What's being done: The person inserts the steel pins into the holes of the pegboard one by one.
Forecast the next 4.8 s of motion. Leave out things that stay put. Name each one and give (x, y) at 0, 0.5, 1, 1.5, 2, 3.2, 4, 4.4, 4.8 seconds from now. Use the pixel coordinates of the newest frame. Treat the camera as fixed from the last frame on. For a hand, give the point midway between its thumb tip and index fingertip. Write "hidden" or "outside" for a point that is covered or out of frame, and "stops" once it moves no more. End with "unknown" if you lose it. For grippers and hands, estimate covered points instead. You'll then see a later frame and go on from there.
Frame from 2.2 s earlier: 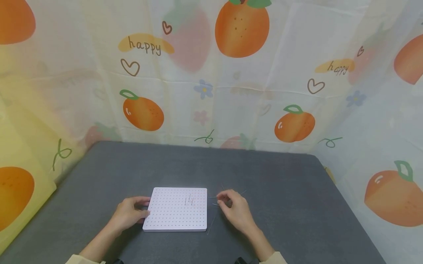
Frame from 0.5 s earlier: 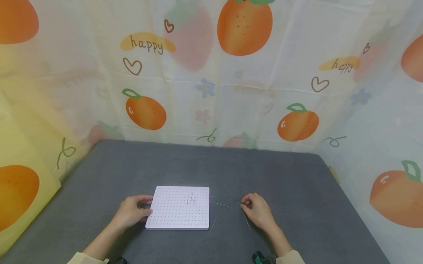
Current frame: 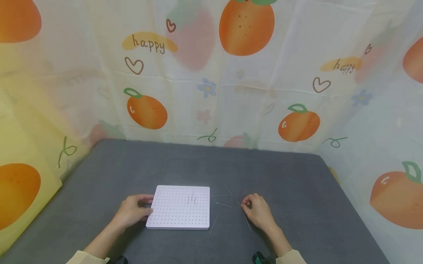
thin steel pin: (241, 204) (242, 205) (243, 203) (244, 200) (241, 198) (218, 196) (203, 196) (200, 197) (198, 199)
right hand: (239, 205) (239, 205) (241, 203) (242, 200) (239, 198) (216, 193) (202, 194) (198, 195) (197, 196)

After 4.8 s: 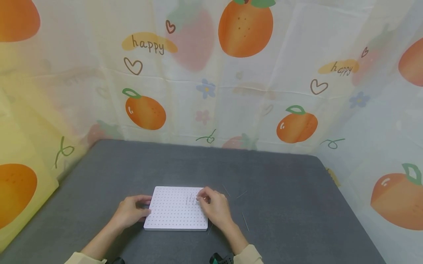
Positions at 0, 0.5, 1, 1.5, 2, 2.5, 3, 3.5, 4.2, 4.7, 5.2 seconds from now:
right hand: (195, 197) (194, 198) (195, 198) (203, 198) (221, 192) (232, 190) (236, 190) (237, 191) (237, 194) stops

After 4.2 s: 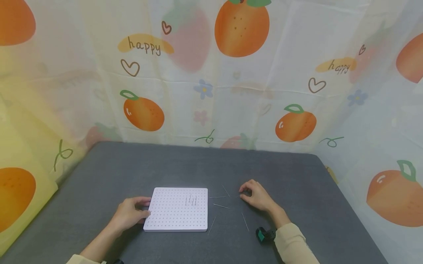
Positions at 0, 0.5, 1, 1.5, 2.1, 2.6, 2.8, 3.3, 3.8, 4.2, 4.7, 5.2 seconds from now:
thin steel pin: (239, 196) (239, 196) (239, 196) (241, 194) (235, 191) (227, 194) (221, 194) (211, 197) (200, 203) (194, 205) (190, 207) (189, 207)
right hand: (236, 194) (237, 195) (237, 195) (239, 193) (234, 190) (224, 193) (219, 193) (208, 195) (199, 201) (192, 203) (189, 205) (187, 206)

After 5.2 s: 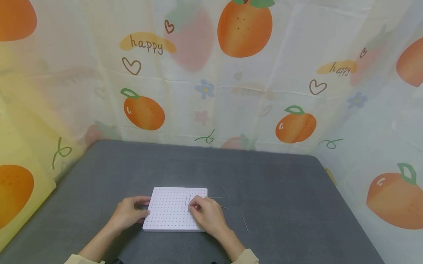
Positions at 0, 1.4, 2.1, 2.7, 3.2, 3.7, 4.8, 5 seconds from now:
right hand: (187, 206) (204, 203) (226, 203) (240, 213) stops

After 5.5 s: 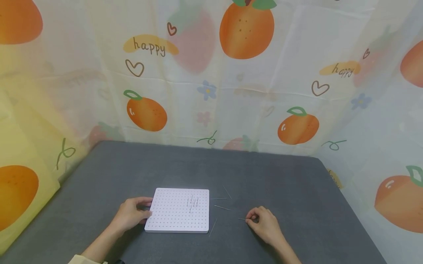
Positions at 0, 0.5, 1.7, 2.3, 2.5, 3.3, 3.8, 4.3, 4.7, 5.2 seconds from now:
thin steel pin: (245, 219) (245, 220) (238, 208) (225, 206) (220, 205) (206, 204) (200, 205) (198, 205) stops
right hand: (242, 220) (243, 220) (236, 208) (223, 204) (218, 203) (203, 202) (198, 203) stops

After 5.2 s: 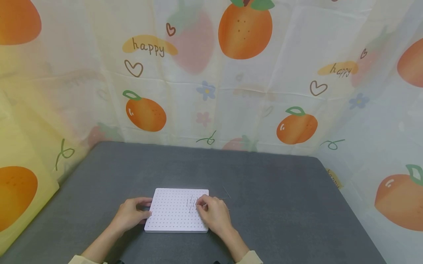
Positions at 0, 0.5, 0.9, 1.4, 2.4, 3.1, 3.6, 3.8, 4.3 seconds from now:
right hand: (195, 204) (201, 204) (212, 201) (218, 202) (218, 206) (217, 207) (218, 208) (218, 207) (220, 204)

